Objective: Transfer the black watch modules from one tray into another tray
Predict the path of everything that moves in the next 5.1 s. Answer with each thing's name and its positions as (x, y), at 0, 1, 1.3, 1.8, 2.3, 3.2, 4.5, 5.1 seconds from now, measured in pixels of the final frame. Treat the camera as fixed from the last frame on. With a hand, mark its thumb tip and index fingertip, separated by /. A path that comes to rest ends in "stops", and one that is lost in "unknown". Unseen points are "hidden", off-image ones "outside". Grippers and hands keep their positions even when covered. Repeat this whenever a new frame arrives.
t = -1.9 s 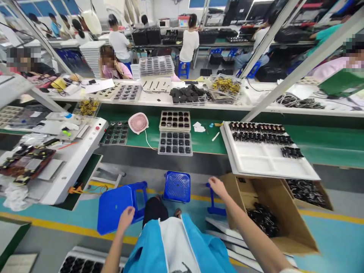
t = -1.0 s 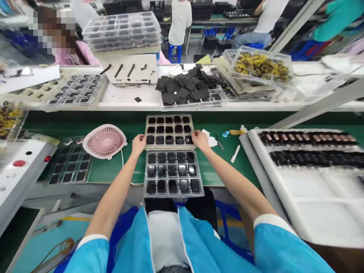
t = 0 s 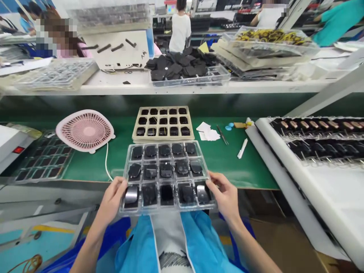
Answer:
black square watch module: (183, 111) (183, 111) (181, 109) (180, 107) (191, 104) (183, 112) stops
left hand: (128, 179)/(126, 187) (144, 140)/(141, 143) (169, 124)/(168, 126) (181, 108)/(180, 106) (189, 105)/(188, 104) (184, 119)/(180, 118) (185, 121)/(183, 121) (186, 128)/(186, 127)
right hand: (205, 179)/(204, 173) (195, 132)/(193, 131) (181, 109)/(184, 109) (183, 105)/(180, 104) (202, 101)/(198, 106) (200, 98)/(201, 109) (209, 98)/(209, 106) (193, 101)/(195, 113)

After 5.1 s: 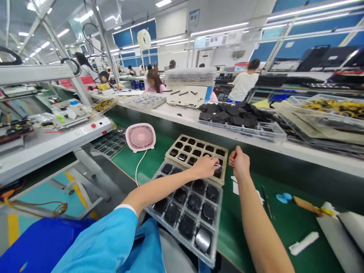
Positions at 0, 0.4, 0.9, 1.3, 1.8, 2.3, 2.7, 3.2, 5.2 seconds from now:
black square watch module: (217, 171) (221, 153) (219, 166) (219, 170) stops
left hand: (219, 166)/(219, 165) (224, 155)/(226, 154) (219, 164)/(221, 164) (207, 159)/(206, 160) (207, 161)/(206, 157) (205, 160)/(206, 158) (206, 155)/(207, 153) (212, 152)/(213, 149) (218, 144)/(219, 140)
right hand: (236, 144)/(234, 156) (224, 148)/(223, 158) (252, 150)/(252, 159) (240, 145)/(244, 156) (211, 149)/(213, 159) (231, 142)/(229, 155) (234, 145)/(235, 156) (223, 146)/(224, 155) (248, 146)/(240, 154)

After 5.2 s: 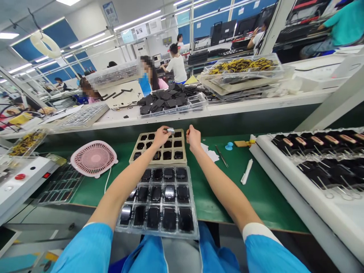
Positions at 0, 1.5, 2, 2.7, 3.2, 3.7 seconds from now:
black square watch module: (156, 155) (156, 155) (156, 155) (167, 136) (153, 144) (158, 146)
left hand: (171, 133)/(171, 129) (167, 133)/(165, 131) (157, 139)/(157, 138) (171, 137)/(169, 136) (156, 144)/(156, 142) (156, 156)/(155, 155)

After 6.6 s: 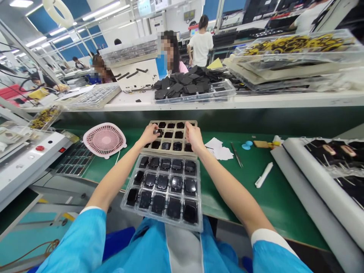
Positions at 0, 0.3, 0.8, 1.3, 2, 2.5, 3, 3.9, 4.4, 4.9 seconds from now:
black square watch module: (159, 132) (169, 133) (160, 129) (162, 125) hidden hidden hidden hidden hidden (162, 126)
black square watch module: hidden hidden hidden hidden (161, 123) (183, 129) (161, 123) (158, 120) (173, 127) (152, 125)
left hand: (159, 134)/(159, 131) (170, 133)/(167, 130) (160, 127)/(159, 125) (160, 126)/(160, 124) (162, 122)/(161, 120) (186, 130)/(181, 127) (163, 123)/(163, 121) (160, 120)/(157, 119) (173, 125)/(170, 123) (153, 124)/(153, 122)
right hand: (184, 121)/(190, 133) (173, 127)/(178, 137) (193, 115)/(195, 129) (184, 119)/(191, 130) (184, 118)/(189, 130) (188, 118)/(187, 130) (194, 118)/(199, 128) (181, 118)/(188, 131) (197, 113)/(193, 127) (199, 113)/(202, 128)

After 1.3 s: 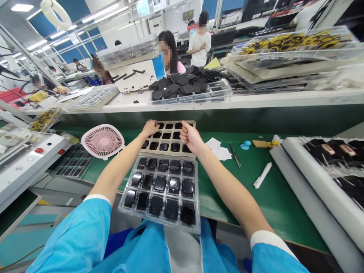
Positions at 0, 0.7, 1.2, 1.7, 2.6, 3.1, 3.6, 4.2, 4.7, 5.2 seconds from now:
black square watch module: hidden (159, 123) (179, 129) (159, 123) (155, 121) (170, 127) (150, 126) stops
black square watch module: hidden hidden hidden hidden hidden hidden (144, 145) (144, 145) (144, 145) (158, 142)
left hand: (158, 126)/(158, 124) (160, 123)/(159, 120) (183, 131)/(178, 127) (160, 123)/(161, 122) (157, 121)/(154, 119) (170, 126)/(166, 124) (151, 124)/(151, 123) (147, 136)/(146, 133) (143, 145)/(143, 142) (166, 145)/(163, 141)
right hand: (181, 119)/(187, 131) (180, 118)/(186, 130) (184, 118)/(183, 130) (191, 118)/(196, 128) (177, 119)/(185, 132) (193, 114)/(190, 128) (195, 113)/(198, 129) (185, 116)/(190, 132) (171, 126)/(181, 139) (161, 136)/(167, 146)

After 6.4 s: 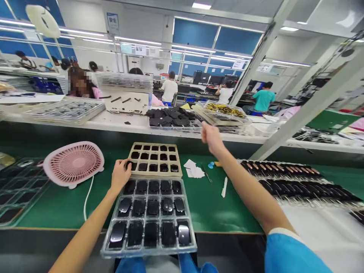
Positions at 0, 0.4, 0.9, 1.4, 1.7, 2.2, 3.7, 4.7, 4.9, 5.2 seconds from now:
beige tray of black watch modules: (154, 159) (154, 159) (155, 159) (155, 156) (158, 164) (155, 220) (155, 210) stops
black square watch module: (172, 149) (172, 149) (172, 149) (173, 149) (178, 152) (182, 193) (178, 187) stops
black square watch module: (174, 168) (174, 168) (174, 168) (176, 165) (183, 176) (192, 248) (185, 234) stops
black square watch module: (164, 168) (164, 168) (164, 168) (166, 163) (171, 176) (173, 247) (168, 235) stops
black square watch module: (163, 157) (163, 157) (163, 157) (165, 155) (169, 161) (171, 216) (166, 207) stops
black square watch module: (163, 149) (163, 149) (163, 149) (164, 147) (168, 150) (169, 194) (166, 187) stops
black square watch module: (154, 157) (154, 157) (154, 157) (155, 153) (157, 161) (155, 216) (152, 207) stops
black square watch module: (146, 148) (146, 148) (146, 148) (147, 145) (148, 149) (143, 193) hidden hidden hidden hidden
black square watch module: (138, 147) (138, 147) (138, 147) (138, 143) (137, 149) (129, 193) (129, 187) hidden hidden hidden
black square watch module: (130, 165) (132, 167) (131, 167) (133, 158) (129, 174) (114, 251) (133, 237) hidden hidden hidden
black square watch module: hidden hidden hidden hidden hidden (174, 159) hidden (172, 156) (173, 157) (177, 151)
left hand: (129, 164)/(130, 160) (128, 162)/(127, 160) (129, 160)/(128, 162) (130, 153)/(131, 156) (127, 167)/(129, 167) (110, 235)/(110, 225) (175, 163)/(175, 157) (173, 159)/(172, 157) (173, 158)/(173, 156) (177, 154)/(177, 152)
right hand: (200, 120)/(206, 133) (222, 90)/(221, 97) (182, 160)/(183, 161) (180, 162)/(177, 165) (188, 172)/(185, 173) (196, 234)/(194, 230) (175, 157)/(174, 157) (184, 146)/(187, 152) (182, 145)/(185, 154) (179, 147)/(178, 154)

